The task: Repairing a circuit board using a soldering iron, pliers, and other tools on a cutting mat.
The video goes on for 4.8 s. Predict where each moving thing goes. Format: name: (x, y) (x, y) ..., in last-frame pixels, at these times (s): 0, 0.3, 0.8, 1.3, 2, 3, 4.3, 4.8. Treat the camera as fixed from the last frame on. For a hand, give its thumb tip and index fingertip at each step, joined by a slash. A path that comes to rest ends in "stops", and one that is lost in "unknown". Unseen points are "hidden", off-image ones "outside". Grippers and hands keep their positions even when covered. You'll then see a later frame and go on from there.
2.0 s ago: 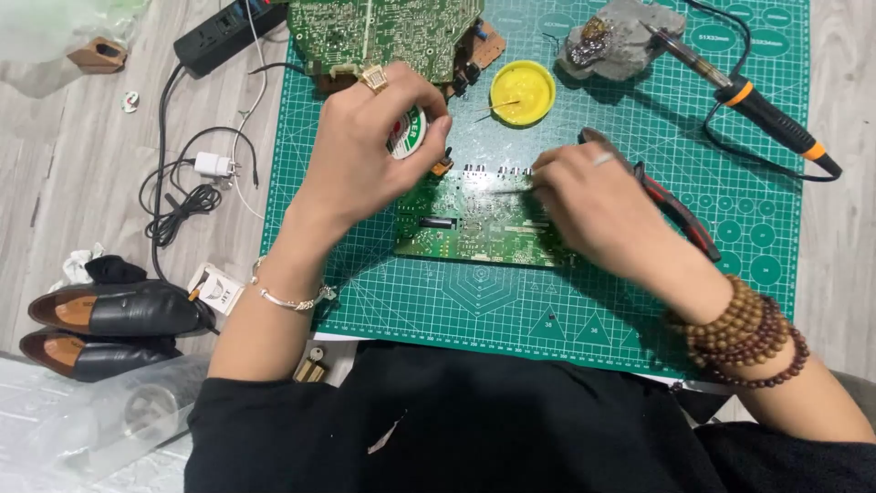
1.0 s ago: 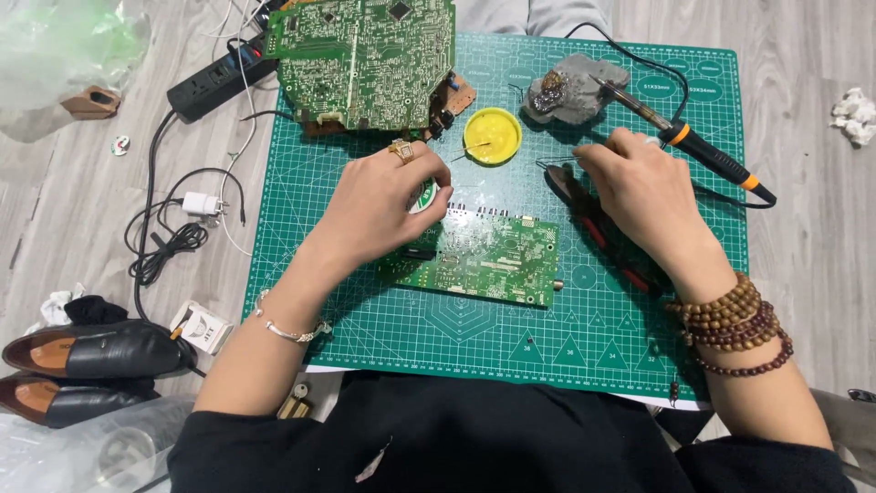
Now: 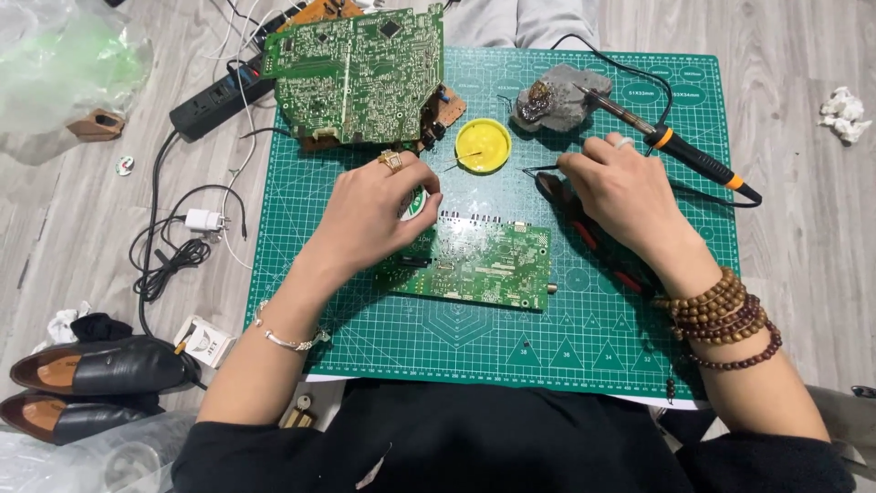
black tweezers: (550, 167) (559, 168) (562, 225) (545, 275) (552, 281) (548, 282) (566, 248) (563, 250)
white solder spool with green label: (413, 204) (421, 207) (433, 220) (436, 226) (437, 227) (436, 225) hidden hidden
left hand: (437, 192)/(429, 197) (439, 195)/(432, 198) (445, 214)/(443, 206) (451, 219)/(445, 213) (450, 220)/(445, 214) (449, 217)/(445, 211) (494, 249)/(511, 236) (490, 248)/(505, 251)
right hand: (572, 161)/(577, 173) (577, 165)/(576, 172) (574, 226)/(570, 222) (555, 278)/(551, 272) (559, 287)/(554, 279) (555, 285)/(550, 279) (578, 247)/(568, 254) (572, 250)/(563, 252)

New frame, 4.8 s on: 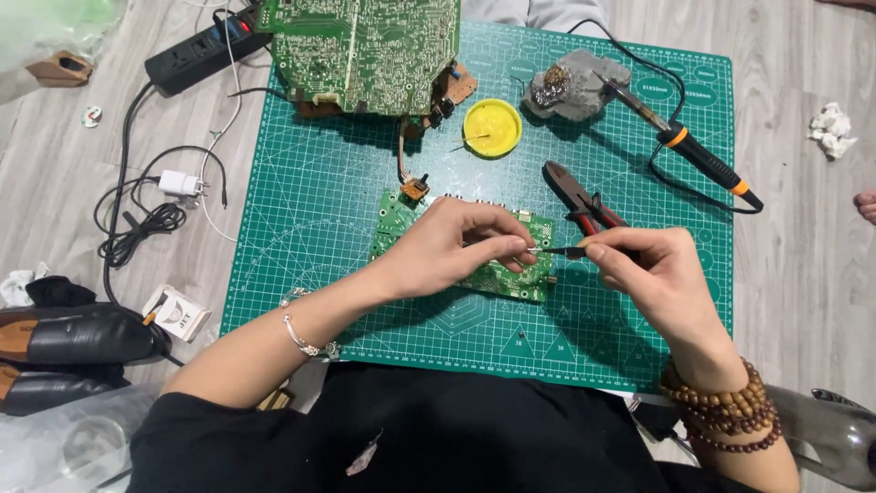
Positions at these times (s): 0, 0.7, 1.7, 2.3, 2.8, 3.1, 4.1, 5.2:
black tweezers: (582, 252) (586, 256) (562, 282) stops
left hand: (517, 248)/(530, 252) (510, 249)/(535, 238) (486, 262)/(495, 249) (494, 268)/(502, 261) (495, 278)/(508, 265) (493, 278)/(509, 266) stops
right hand: (593, 253)/(581, 253) (599, 259)/(587, 253) (574, 279)/(559, 284) (573, 278)/(560, 282) (570, 277)/(560, 281) (572, 274)/(561, 283) (562, 276)/(559, 277) (572, 286)/(564, 277)

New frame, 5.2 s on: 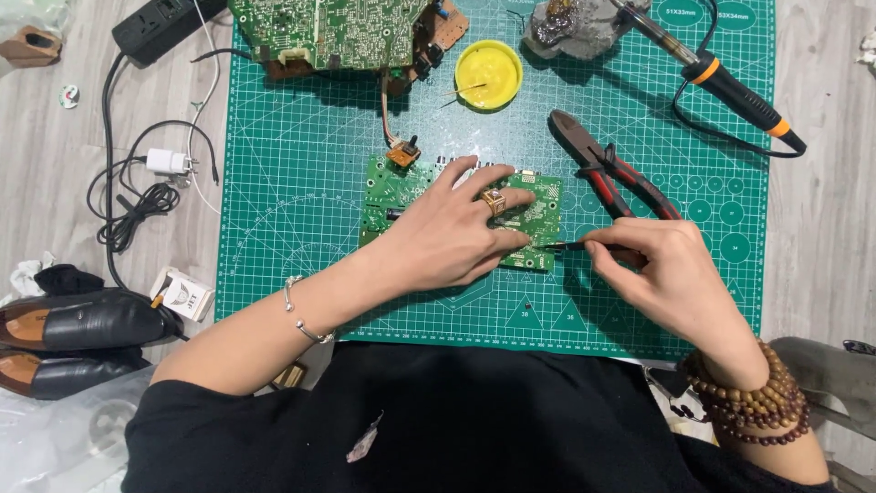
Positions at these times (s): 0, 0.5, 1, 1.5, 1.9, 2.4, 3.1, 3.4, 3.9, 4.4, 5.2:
black tweezers: (580, 245) (580, 244) (577, 240) (579, 242) (582, 235) (571, 239) (585, 229) stops
left hand: (500, 253)/(519, 235) (503, 252)/(518, 236) (502, 251)/(517, 234) (505, 246)/(521, 223) (502, 242)/(528, 229) (492, 251)/(517, 233) (503, 246)/(527, 227) (506, 243)/(528, 227) (508, 243)/(527, 228) (506, 240)/(525, 228) (513, 228)/(533, 216)
right hand: (595, 254)/(585, 243) (593, 247)/(584, 242) (586, 244)/(580, 240) (590, 245)/(581, 238) (603, 238)/(591, 242) (587, 241)/(582, 241) (596, 234)/(587, 236) (602, 232)/(591, 231) (600, 226)/(593, 227) (606, 231)/(593, 234) (608, 226)/(594, 236)

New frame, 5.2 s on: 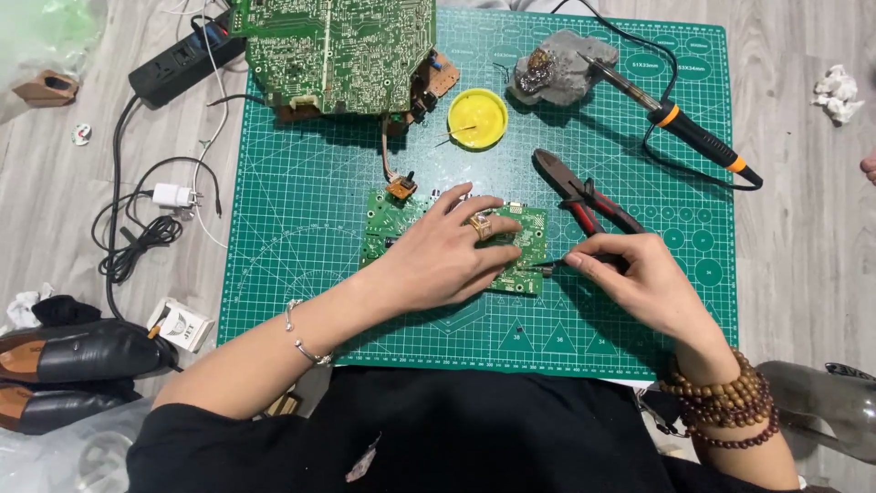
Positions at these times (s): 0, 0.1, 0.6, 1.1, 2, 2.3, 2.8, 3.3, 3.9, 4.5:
black tweezers: (564, 262) (565, 261) (561, 256) (545, 252) (539, 240) (540, 240) (557, 230) (543, 244) (555, 233) (668, 180)
black and orange soldering iron: (675, 120) (675, 120) (675, 120) (675, 120) (675, 120) (675, 120) (675, 120) (675, 120) (675, 120) (656, 141)
left hand: (495, 264)/(513, 253) (505, 261)/(515, 249) (508, 267)/(508, 254) (515, 264)/(524, 247) (518, 261)/(522, 246) (526, 262)/(530, 248) (522, 255)/(527, 245) (526, 271)/(531, 255) (533, 254)/(539, 241) (525, 241)/(525, 234)
right hand: (580, 260)/(568, 270) (578, 260)/(568, 269) (575, 255)/(565, 261) (535, 266)/(532, 256) (531, 257)/(526, 249) (534, 257)/(532, 251) (548, 247)/(543, 243) (538, 265)/(533, 263) (545, 247)/(542, 247) (649, 179)/(659, 155)

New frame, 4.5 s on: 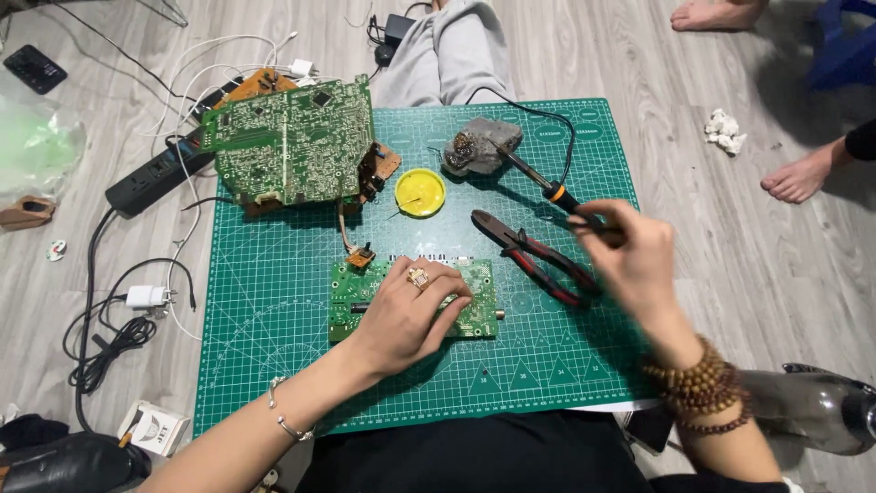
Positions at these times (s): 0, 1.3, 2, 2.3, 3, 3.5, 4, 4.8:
black tweezers: (586, 226) (550, 271) (501, 316) (498, 318) (496, 322) (494, 319) (494, 326) (494, 328)
black and orange soldering iron: (561, 199) (533, 212) stops
left hand: (468, 296)/(467, 290) (461, 323)/(456, 313) (461, 333)/(456, 321) (462, 332)/(457, 323) (462, 334)/(457, 325) (450, 327)/(451, 313) (448, 339)/(449, 320) (449, 339)/(454, 327)
right hand: (571, 228)/(574, 207) (554, 279)/(553, 277) (509, 320)/(507, 315) (508, 321)/(504, 316) (506, 324)/(504, 322) (498, 322)/(504, 328) (499, 323)/(504, 334) (499, 327)/(504, 336)

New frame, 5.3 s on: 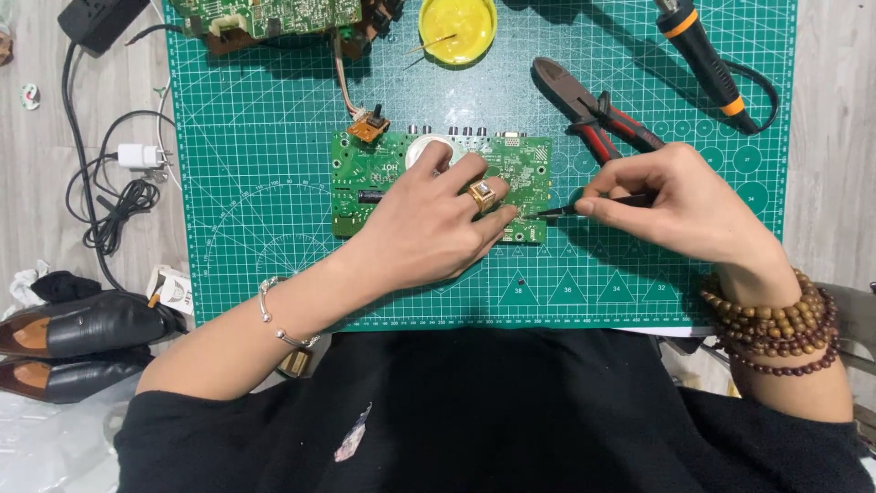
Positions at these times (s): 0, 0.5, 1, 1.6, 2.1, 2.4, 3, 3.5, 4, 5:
black tweezers: (574, 210) (570, 210) (584, 201) (643, 133) (592, 202) (573, 213) (563, 215) (565, 208) (598, 201) (611, 134)
left hand: (500, 226)/(509, 200) (500, 224)/(508, 199) (497, 228)/(504, 201) (507, 227)/(510, 206) (497, 196)/(496, 184) (490, 199)/(487, 184) (487, 194)/(486, 181) (506, 212)/(519, 184) (547, 215)/(545, 206) (549, 198)/(566, 197)
right hand: (583, 211)/(587, 214) (580, 215)/(582, 215) (591, 205)/(591, 205) (662, 136)/(663, 133) (603, 207)/(603, 199) (583, 222)/(586, 212) (571, 220)/(578, 216) (571, 215)/(569, 206) (576, 215)/(599, 213) (564, 210)/(561, 222)

